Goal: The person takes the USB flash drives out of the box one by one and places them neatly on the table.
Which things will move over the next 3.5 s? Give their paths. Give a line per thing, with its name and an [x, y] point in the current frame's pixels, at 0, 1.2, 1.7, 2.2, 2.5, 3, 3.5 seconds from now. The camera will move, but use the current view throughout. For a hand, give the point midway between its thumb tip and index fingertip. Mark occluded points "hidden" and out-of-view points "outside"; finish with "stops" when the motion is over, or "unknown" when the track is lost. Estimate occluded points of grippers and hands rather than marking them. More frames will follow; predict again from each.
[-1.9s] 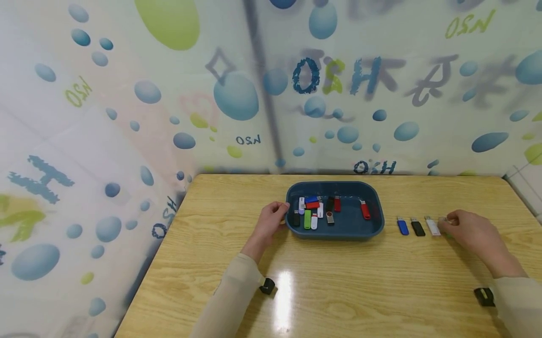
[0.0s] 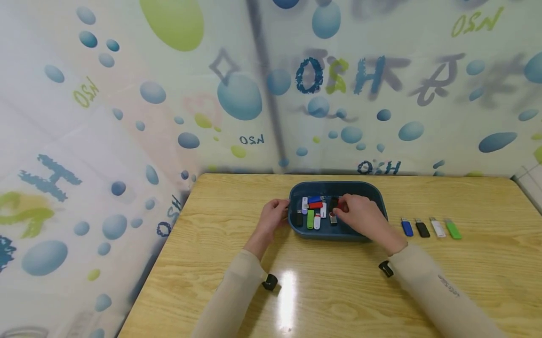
dark red and silver swivel USB drive: [333, 219] [331, 216] [333, 211] [350, 205] [371, 204] [418, 206] [441, 208]
right hand: [333, 210] [330, 220] [330, 215] [345, 210] [365, 211] [410, 209] [434, 211]

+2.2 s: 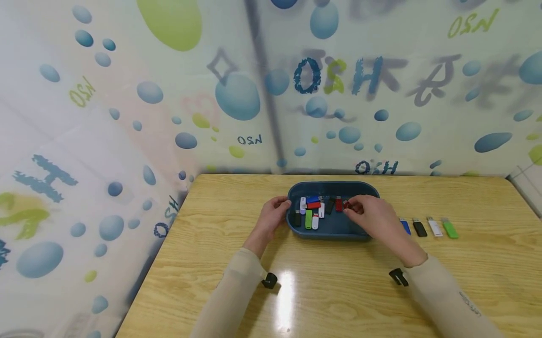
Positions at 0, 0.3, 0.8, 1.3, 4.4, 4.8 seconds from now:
dark red and silver swivel USB drive: [348, 205] [369, 204] [415, 206] [438, 208] hidden [464, 229]
right hand: [343, 210] [363, 210] [408, 208] [431, 210] unknown

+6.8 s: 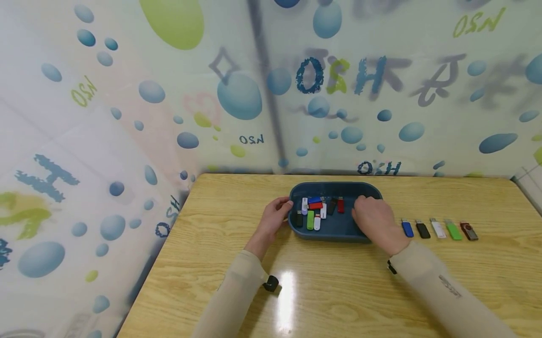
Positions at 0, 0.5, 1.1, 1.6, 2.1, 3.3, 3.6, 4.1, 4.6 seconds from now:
red USB flash drive: hidden hidden hidden [350, 208] [358, 200] [428, 202] [448, 206] [472, 208] [485, 213]
right hand: [355, 213] [352, 212] [353, 215] [352, 215] [353, 204] [424, 206] [443, 210] [468, 211] [484, 216]

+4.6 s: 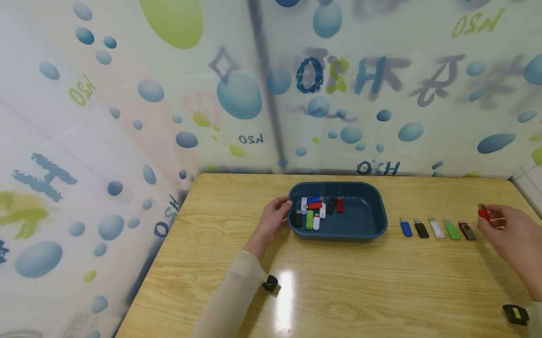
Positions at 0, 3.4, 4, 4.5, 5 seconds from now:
red USB flash drive: [484, 213] hidden [481, 233] stops
right hand: [482, 216] [469, 214] [394, 206] [340, 212] [311, 216]

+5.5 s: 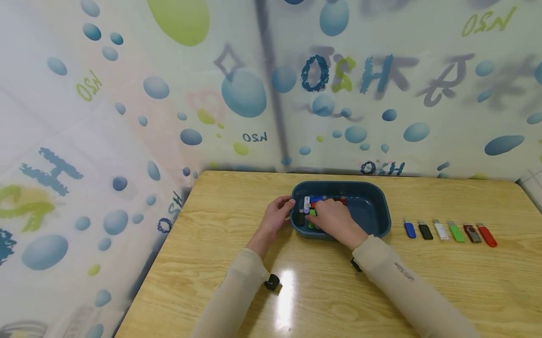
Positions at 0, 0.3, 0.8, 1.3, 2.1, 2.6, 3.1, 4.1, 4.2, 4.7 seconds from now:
green USB flash drive: [312, 219] [311, 216] [312, 216] [316, 213] [333, 208] [354, 205] [381, 209] [419, 231] [419, 235] [417, 246]
right hand: [308, 221] [306, 218] [311, 220] [315, 219] [328, 211] [350, 209] [377, 214] [412, 232] [412, 236] [410, 246]

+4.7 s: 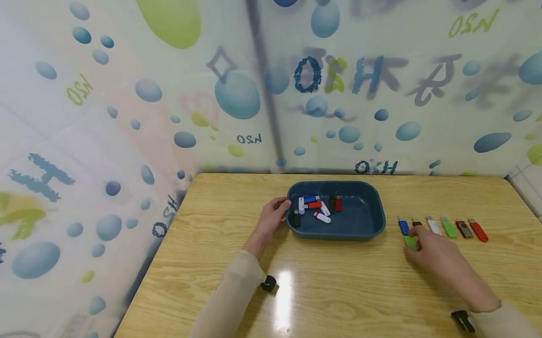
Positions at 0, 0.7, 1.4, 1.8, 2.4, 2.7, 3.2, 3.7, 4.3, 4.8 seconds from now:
black USB flash drive: [296, 220] [296, 220] [296, 220] [296, 220] [296, 220] [296, 220] [296, 220] [294, 213] [294, 214] [306, 211]
right hand: [404, 243] [404, 244] [386, 224] [352, 218] [306, 218] [297, 218] [292, 219] [290, 217] [291, 217] [300, 213]

